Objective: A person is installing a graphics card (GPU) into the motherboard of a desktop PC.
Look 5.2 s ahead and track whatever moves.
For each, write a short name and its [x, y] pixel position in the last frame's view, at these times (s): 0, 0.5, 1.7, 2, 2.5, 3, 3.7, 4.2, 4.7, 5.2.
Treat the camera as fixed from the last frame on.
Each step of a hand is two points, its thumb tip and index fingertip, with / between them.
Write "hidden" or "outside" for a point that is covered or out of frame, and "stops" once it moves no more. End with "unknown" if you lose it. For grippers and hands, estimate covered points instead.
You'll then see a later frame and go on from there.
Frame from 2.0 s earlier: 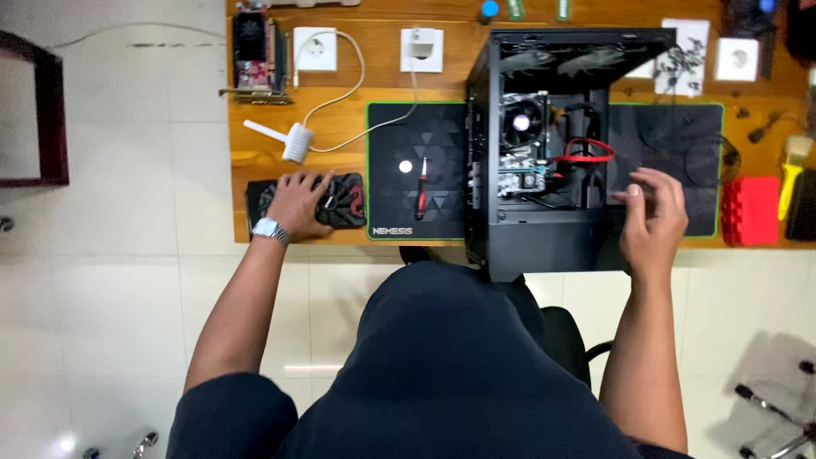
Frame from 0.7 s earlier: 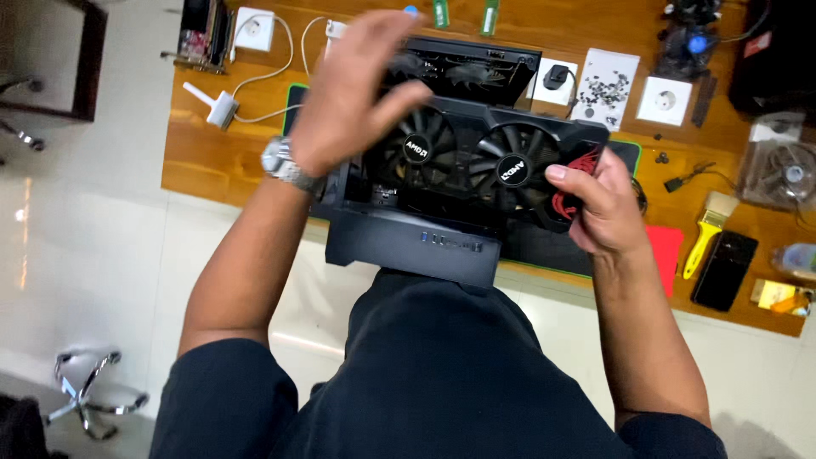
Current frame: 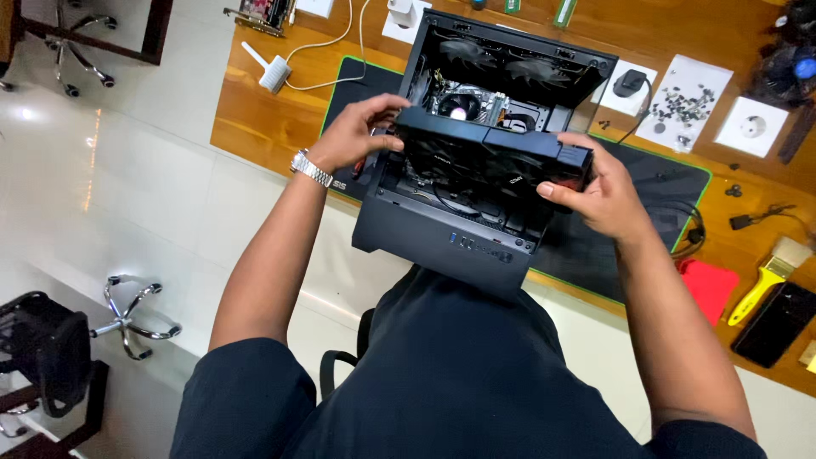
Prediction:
black dual-fan AMD graphics card: [491, 156] [485, 141] [472, 165] [462, 168] [461, 168] [466, 170] [471, 166] [469, 170] [468, 165] [463, 161]
left hand: [404, 150]/[410, 98] [406, 148]/[409, 118] [366, 162]/[376, 151] [359, 165]/[368, 156] [359, 165]/[368, 156] [381, 161]/[381, 154] [392, 168]/[399, 154] [395, 170]/[405, 158] [389, 164]/[399, 156] [409, 166]/[416, 129]
right hand: [542, 189]/[560, 139] [541, 164]/[544, 123] [527, 181]/[521, 153] [516, 184]/[513, 158] [519, 182]/[516, 163] [524, 185]/[518, 160] [506, 182]/[508, 154] [510, 193]/[518, 166] [505, 190]/[515, 165] [512, 189]/[514, 158]

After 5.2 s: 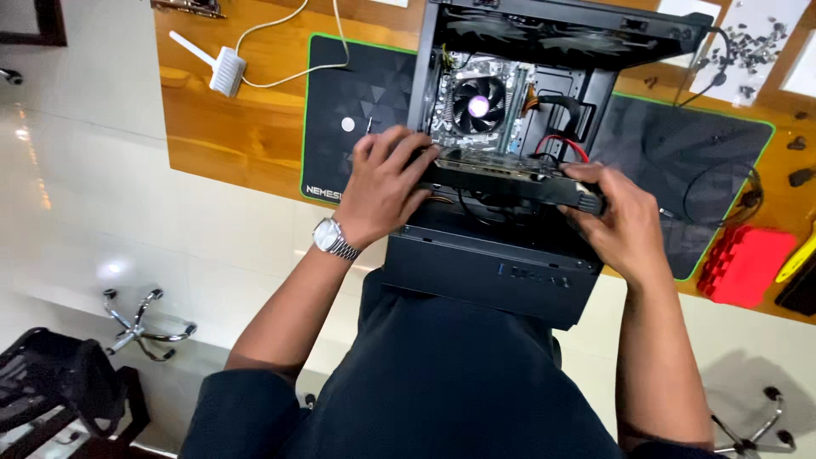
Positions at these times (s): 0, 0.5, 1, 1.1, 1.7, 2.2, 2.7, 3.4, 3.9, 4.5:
black dual-fan AMD graphics card: [504, 182] [513, 167] [505, 173] [504, 177] [484, 161] [477, 159] [484, 171] [494, 180] [510, 178] [489, 176]
left hand: [434, 194]/[439, 150] [433, 177]/[444, 145] [435, 182]/[443, 146] [437, 186]/[443, 152] [445, 178]/[440, 147] [442, 174]/[438, 147] [366, 159]/[374, 145] [398, 183]/[401, 167] [389, 185]/[389, 174] [395, 182]/[395, 173]
right hand: [566, 208]/[568, 171] [575, 193]/[580, 158] [573, 199]/[585, 170] [568, 202]/[587, 179] [509, 184]/[518, 146] [505, 183]/[516, 153] [495, 197]/[503, 162] [502, 204]/[506, 166] [524, 208]/[528, 169] [517, 201]/[519, 169]

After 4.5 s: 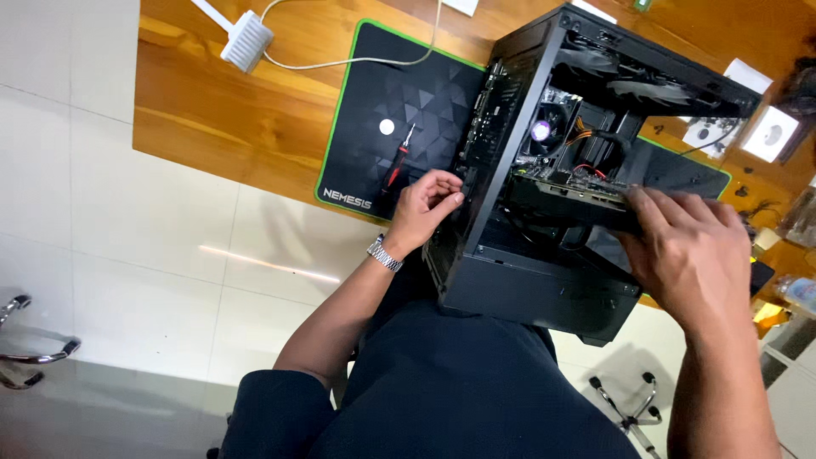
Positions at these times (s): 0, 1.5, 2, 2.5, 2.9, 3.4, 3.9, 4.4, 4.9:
black dual-fan AMD graphics card: [587, 204] [324, 144] [338, 142] [321, 141] stops
red and black screwdriver: [399, 159] [399, 159] [399, 159] [399, 159] [399, 152] [419, 156] [437, 177] [441, 173] [435, 180]
left hand: [462, 197]/[461, 187] [299, 185]/[275, 137] [306, 178]/[288, 130] [300, 180]/[288, 142] [392, 177]/[386, 157] [394, 170]/[414, 145] [408, 186]/[441, 177] [410, 171]/[443, 171] [415, 185]/[435, 177]
right hand: [619, 232]/[631, 203] [550, 179]/[550, 181] [520, 185]/[521, 182] [490, 197]/[484, 193] [515, 186]/[521, 193] [485, 193]/[496, 184] [470, 201]/[474, 201] stops

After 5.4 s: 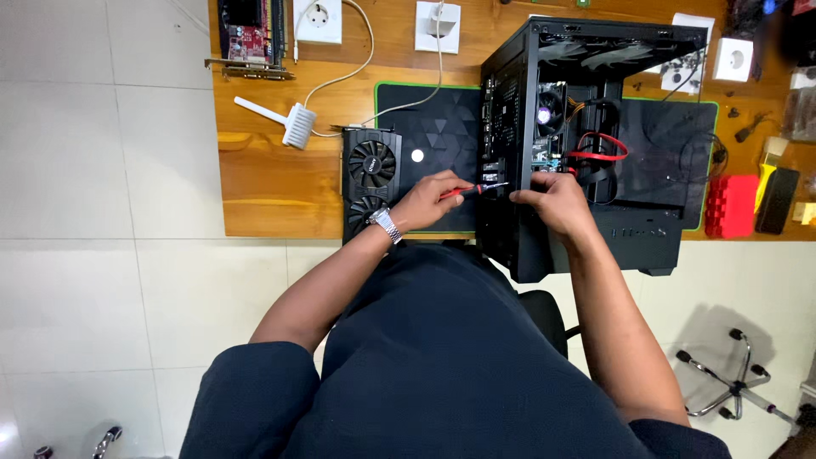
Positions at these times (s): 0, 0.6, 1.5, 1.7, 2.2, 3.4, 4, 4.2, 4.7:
red and black screwdriver: [473, 189] [475, 185] [474, 180] [472, 186] [473, 181] [477, 182] [485, 185] [486, 180] [491, 185]
left hand: [462, 196]/[471, 186] [466, 196]/[476, 179] [470, 191]/[467, 178] [472, 188]/[466, 185] [468, 190]/[466, 180] [477, 181]/[478, 185] [488, 206]/[509, 180] [488, 190]/[500, 175] [501, 191]/[501, 185]
right hand: [506, 195]/[518, 201] [509, 192]/[520, 195] [509, 193]/[518, 193] [506, 193]/[514, 192] [505, 196]/[514, 193] [509, 190]/[519, 177] [507, 191]/[519, 181] stops

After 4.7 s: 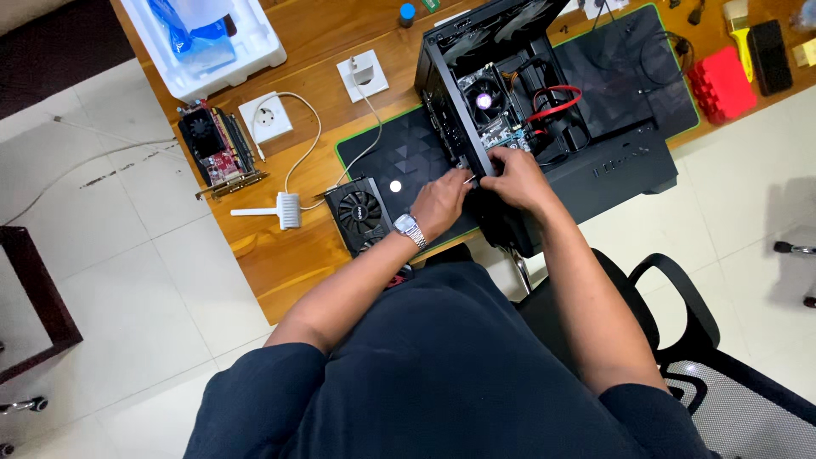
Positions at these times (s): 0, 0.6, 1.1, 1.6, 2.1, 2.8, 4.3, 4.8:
red and black screwdriver: [463, 184] [462, 181] hidden hidden hidden [446, 179] [457, 165] [454, 168]
left hand: [472, 186]/[471, 180] [474, 184]/[470, 177] [476, 178]/[473, 178] [474, 173]/[470, 179] [420, 171]/[418, 177] [438, 161]/[443, 163] [467, 167]/[468, 163] [468, 168]/[468, 163]
right hand: [480, 182]/[490, 172] [478, 182]/[486, 171] [478, 182]/[485, 170] [479, 181]/[489, 173] [486, 151]/[496, 149] [443, 216]/[454, 185] [464, 157]/[483, 164] [466, 161]/[470, 161]

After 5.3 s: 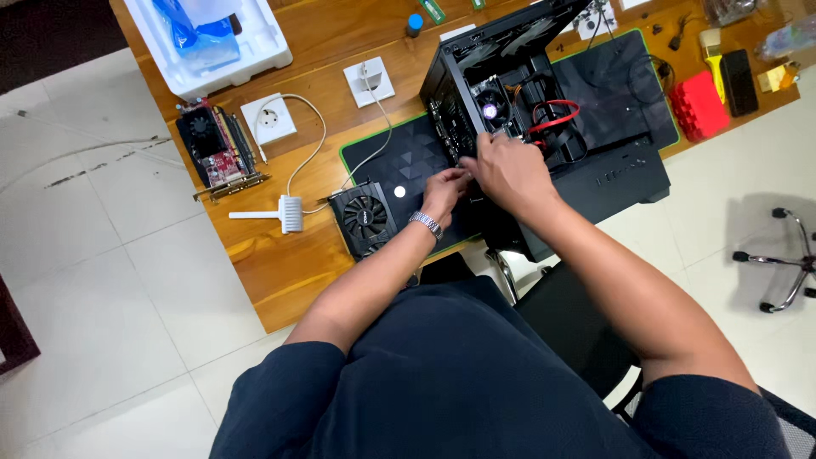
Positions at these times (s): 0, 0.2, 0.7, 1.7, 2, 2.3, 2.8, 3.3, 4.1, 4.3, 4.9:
right hand: [469, 169]/[488, 150] [478, 163]/[486, 162] [480, 183]/[480, 170] [477, 168]/[481, 156] [477, 162]/[488, 152] [478, 171]/[480, 161] [487, 163]/[487, 157] [488, 164]/[489, 154] [482, 181]/[476, 170] stops

